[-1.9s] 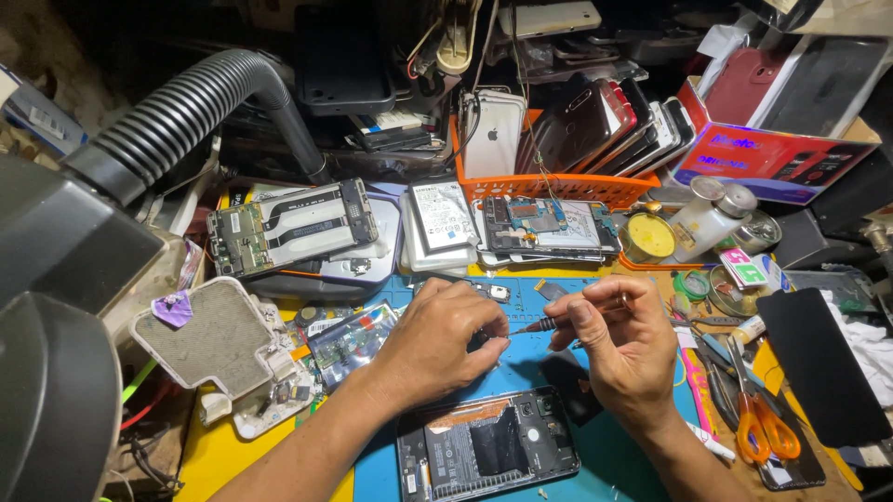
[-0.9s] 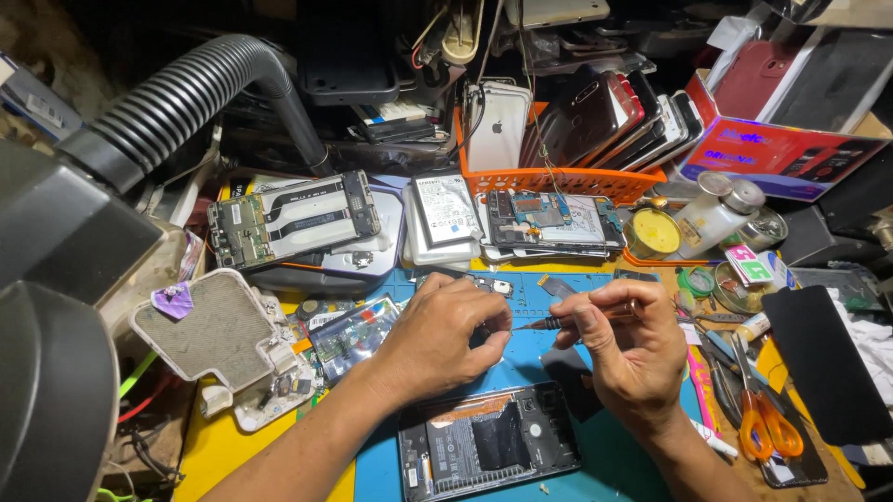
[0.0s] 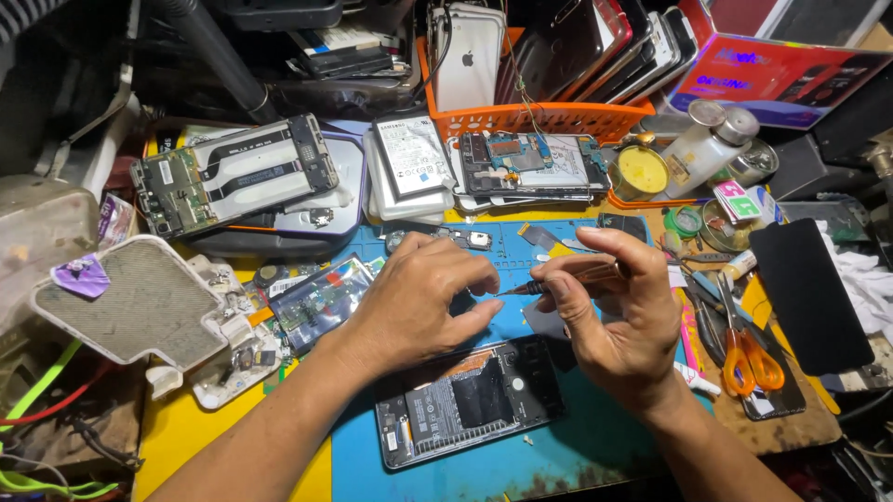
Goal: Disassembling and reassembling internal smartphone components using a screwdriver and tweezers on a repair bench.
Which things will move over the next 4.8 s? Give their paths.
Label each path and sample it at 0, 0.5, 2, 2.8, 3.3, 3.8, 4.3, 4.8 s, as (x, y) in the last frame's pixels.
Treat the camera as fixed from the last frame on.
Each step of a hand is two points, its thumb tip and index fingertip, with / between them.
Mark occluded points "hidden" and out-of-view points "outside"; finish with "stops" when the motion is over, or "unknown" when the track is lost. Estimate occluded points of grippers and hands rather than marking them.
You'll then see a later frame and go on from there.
brown precision screwdriver: (561, 283) (611, 401) (603, 399) (609, 396) (620, 287) (583, 254) (583, 298) (583, 301)
left hand: (497, 307)/(484, 297) (494, 302)/(481, 296) (479, 279)/(470, 281) (449, 238)/(453, 231) (477, 287)/(475, 258) (479, 284)/(477, 258) (503, 308)/(491, 301) (504, 311)/(490, 307)
right hand: (554, 281)/(586, 238) (588, 406)/(611, 352) (559, 417)/(571, 355) (562, 407)/(573, 356) (586, 291)/(625, 220) (560, 263)/(579, 204) (576, 304)/(605, 242) (573, 309)/(598, 248)

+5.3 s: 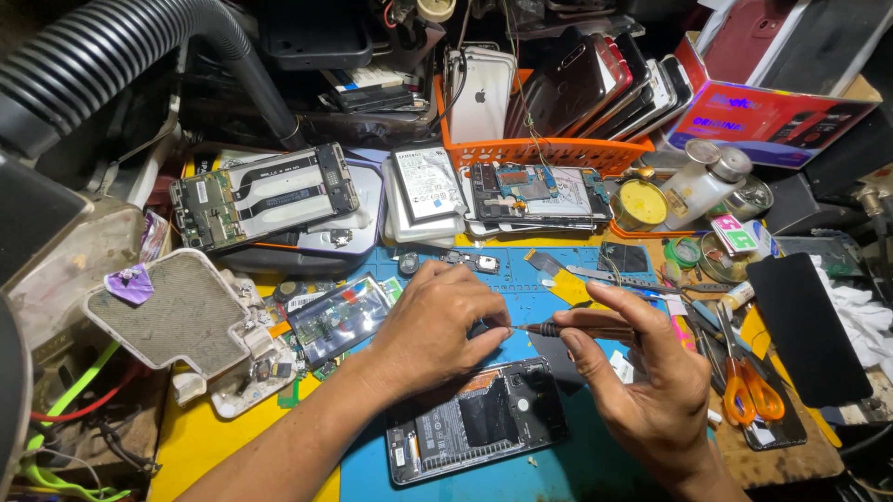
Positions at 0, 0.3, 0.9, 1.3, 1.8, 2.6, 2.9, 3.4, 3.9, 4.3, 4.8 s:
brown precision screwdriver: (579, 330) (577, 333) (582, 372) (581, 378) (568, 391) (558, 385) (557, 382) (559, 388) (561, 388) (578, 376) (569, 263)
left hand: (509, 332)/(500, 332) (509, 333)/(498, 332) (501, 315)/(497, 308) (500, 315)/(496, 311) (502, 315)/(494, 312) (510, 332)/(504, 319) (509, 329)/(506, 319) (506, 326)/(499, 317) (488, 307)/(493, 266) (489, 310)/(494, 271) (488, 310)/(493, 273)
right hand: (569, 338)/(594, 285) (560, 340)/(595, 292) (578, 381)/(598, 320) (573, 386)/(588, 329) (545, 402)/(553, 354) (536, 381)/(542, 344) (534, 384)/(534, 339) (542, 389)/(534, 344) (538, 412)/(533, 347) (551, 396)/(550, 335) (547, 272)/(552, 236)

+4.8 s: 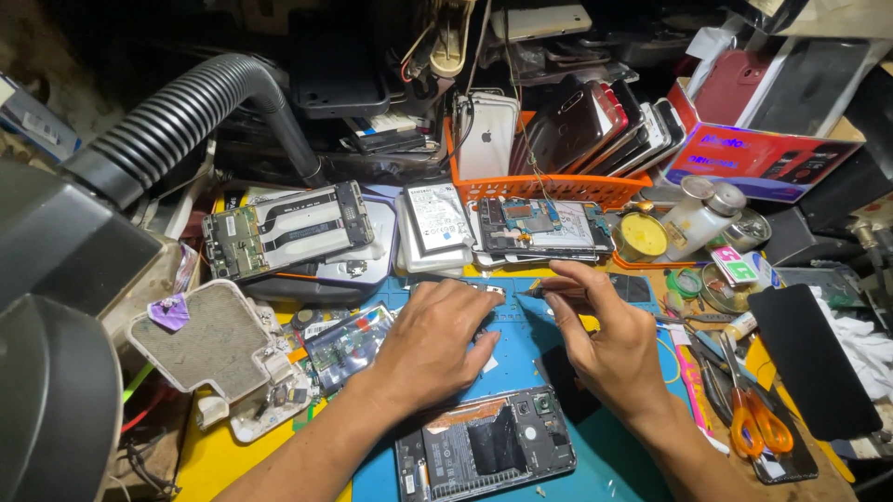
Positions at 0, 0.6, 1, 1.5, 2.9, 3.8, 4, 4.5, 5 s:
brown precision screwdriver: (572, 291) (585, 329) (585, 343) (583, 350) (619, 397) (601, 389) (602, 390) (599, 394) (607, 389)
left hand: (495, 337)/(499, 301) (513, 347)/(502, 323) (510, 348)/(502, 345) (511, 356)/(501, 351) (507, 339)/(503, 328) (507, 340)/(502, 330) (508, 338)/(503, 330) (507, 339)/(502, 329) (500, 328)/(499, 312)
right hand: (551, 300)/(556, 266) (582, 336)/(599, 293) (577, 352)/(593, 308) (574, 353)/(586, 308) (603, 408)/(615, 357) (583, 395)/(590, 344) (583, 401)/(584, 352) (588, 408)/(583, 341) (580, 407)/(588, 338)

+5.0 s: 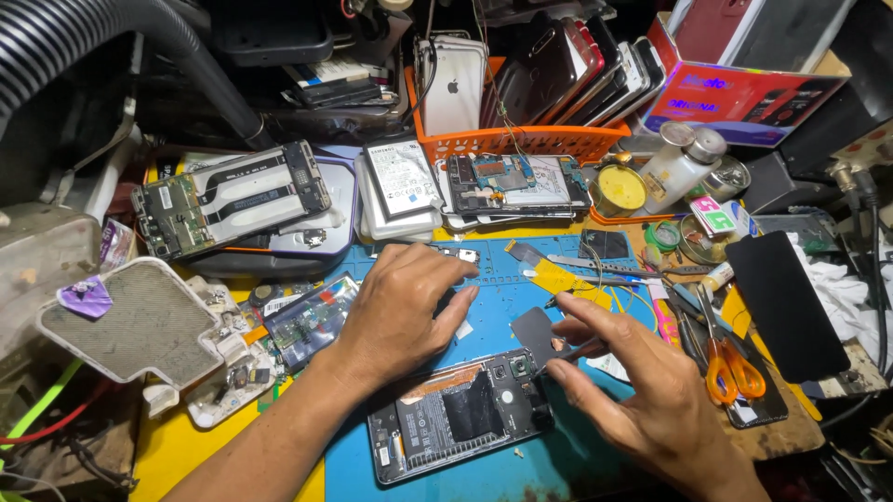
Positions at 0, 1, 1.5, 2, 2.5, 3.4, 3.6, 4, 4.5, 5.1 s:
brown precision screwdriver: (582, 351) (544, 267) (550, 277) (557, 296) (557, 299) (555, 306) (558, 305) (559, 304) (561, 307) (562, 354)
left hand: (472, 294)/(471, 277) (464, 293)/(463, 268) (470, 297)/(467, 267) (481, 306)/(473, 303) (479, 306)/(471, 306) (480, 312)/(473, 312) (483, 311)/(476, 310) (488, 312)/(480, 308) (487, 314)/(481, 310) (492, 309)/(478, 296)
right hand: (555, 370)/(561, 299) (529, 272)/(531, 237) (543, 282)/(547, 243) (563, 295)/(573, 254) (560, 300)/(568, 259) (559, 307)/(578, 262) (563, 303)/(580, 262) (571, 303)/(591, 264) (565, 307)/(588, 263) (550, 359)/(561, 318)

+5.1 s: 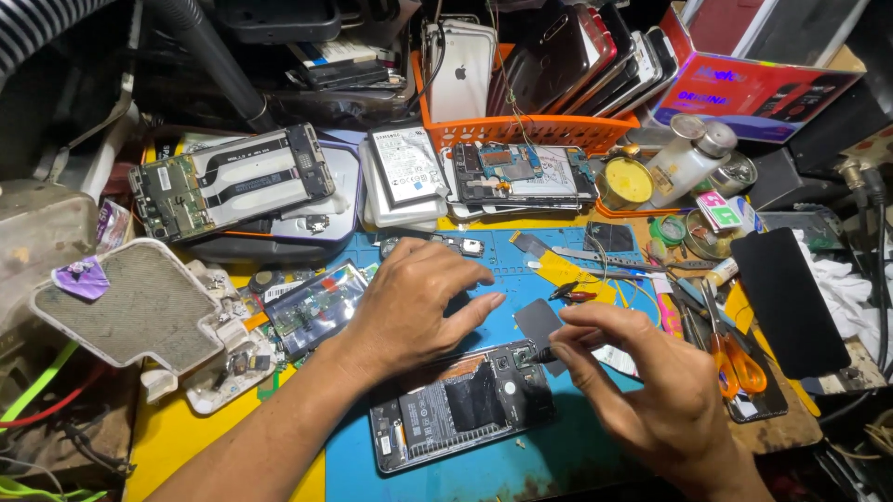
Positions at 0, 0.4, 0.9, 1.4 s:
right hand: (559, 352)/(573, 311) (551, 363)/(557, 326) (543, 365)/(544, 321) (559, 365)/(551, 296)

